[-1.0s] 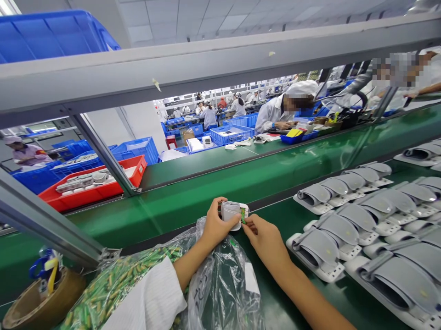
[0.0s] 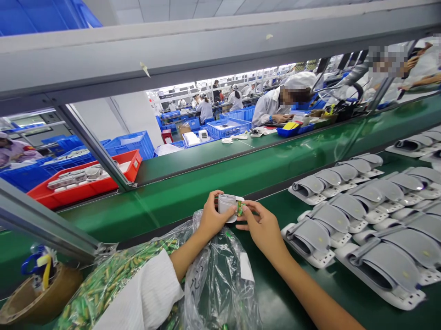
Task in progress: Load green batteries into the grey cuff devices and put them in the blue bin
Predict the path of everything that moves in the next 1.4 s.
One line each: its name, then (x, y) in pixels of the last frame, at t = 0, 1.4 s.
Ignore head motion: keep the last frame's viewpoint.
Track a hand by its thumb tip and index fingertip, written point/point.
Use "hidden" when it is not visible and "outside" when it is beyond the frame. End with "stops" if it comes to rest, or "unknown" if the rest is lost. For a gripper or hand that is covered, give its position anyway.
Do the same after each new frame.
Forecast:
right hand: (241, 205)/(239, 204) (239, 215)/(246, 197)

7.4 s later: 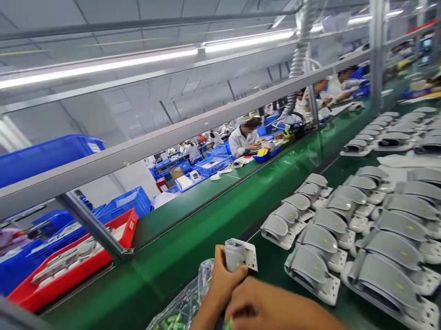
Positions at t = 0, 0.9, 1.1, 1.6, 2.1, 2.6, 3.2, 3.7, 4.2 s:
grey cuff device: (240, 255) (231, 261) (234, 263) (235, 265) (237, 263) (232, 262) (230, 260) (232, 262) (234, 264)
green battery: hidden hidden hidden hidden hidden outside (240, 267) hidden hidden
left hand: (244, 265)/(228, 253) (238, 263)/(225, 253) (245, 269)/(231, 255) (246, 271)/(231, 254) (245, 266)/(230, 254) (239, 260)/(227, 251) (234, 258)/(226, 250) (238, 261)/(224, 247) (241, 266)/(228, 248)

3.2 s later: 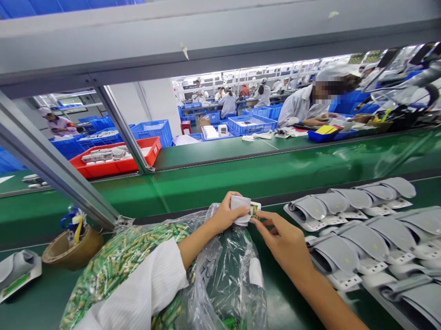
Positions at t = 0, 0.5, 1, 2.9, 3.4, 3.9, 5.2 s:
left hand: (253, 208)/(241, 199) (255, 212)/(240, 196) (257, 216)/(244, 198) unknown
right hand: (256, 220)/(255, 216) (251, 229)/(247, 229) (256, 225)/(250, 220) unknown

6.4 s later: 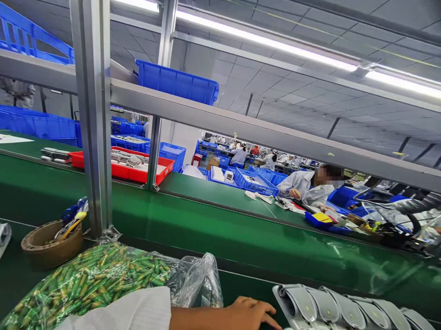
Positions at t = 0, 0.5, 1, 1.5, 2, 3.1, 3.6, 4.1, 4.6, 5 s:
grey cuff device: hidden hidden (245, 267) (239, 276) (236, 276) (238, 277) (236, 263) (238, 264) (240, 268) (239, 267)
green battery: hidden hidden (250, 278) (247, 285) (244, 291) hidden (246, 271) (247, 272) (248, 277) hidden
green battery: hidden hidden hidden hidden hidden hidden (271, 307) (262, 279) (257, 279) (252, 278)

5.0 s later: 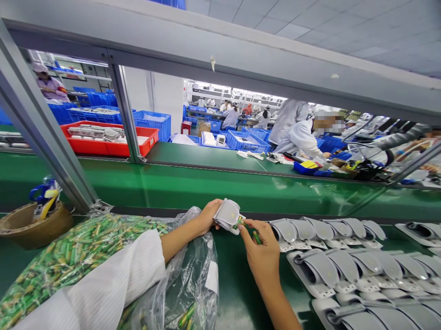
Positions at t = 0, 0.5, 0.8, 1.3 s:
green battery: (257, 237) (242, 244) (232, 249) (232, 249)
right hand: (242, 225)/(243, 223) (237, 229)/(232, 223) (232, 231)/(228, 223) (232, 231)/(234, 224)

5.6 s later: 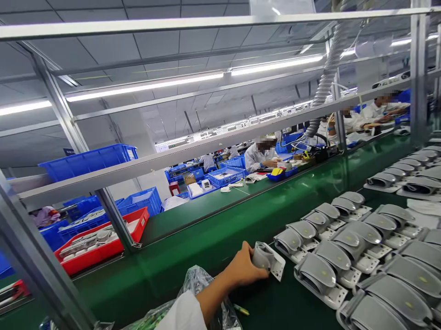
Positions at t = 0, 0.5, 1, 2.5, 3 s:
grey cuff device: (269, 260) (272, 261) (238, 259) (236, 268) (237, 270)
left hand: (268, 278)/(254, 258) (275, 282)/(254, 252) (236, 257)/(234, 251) (237, 266)/(237, 261) (239, 268)/(237, 261)

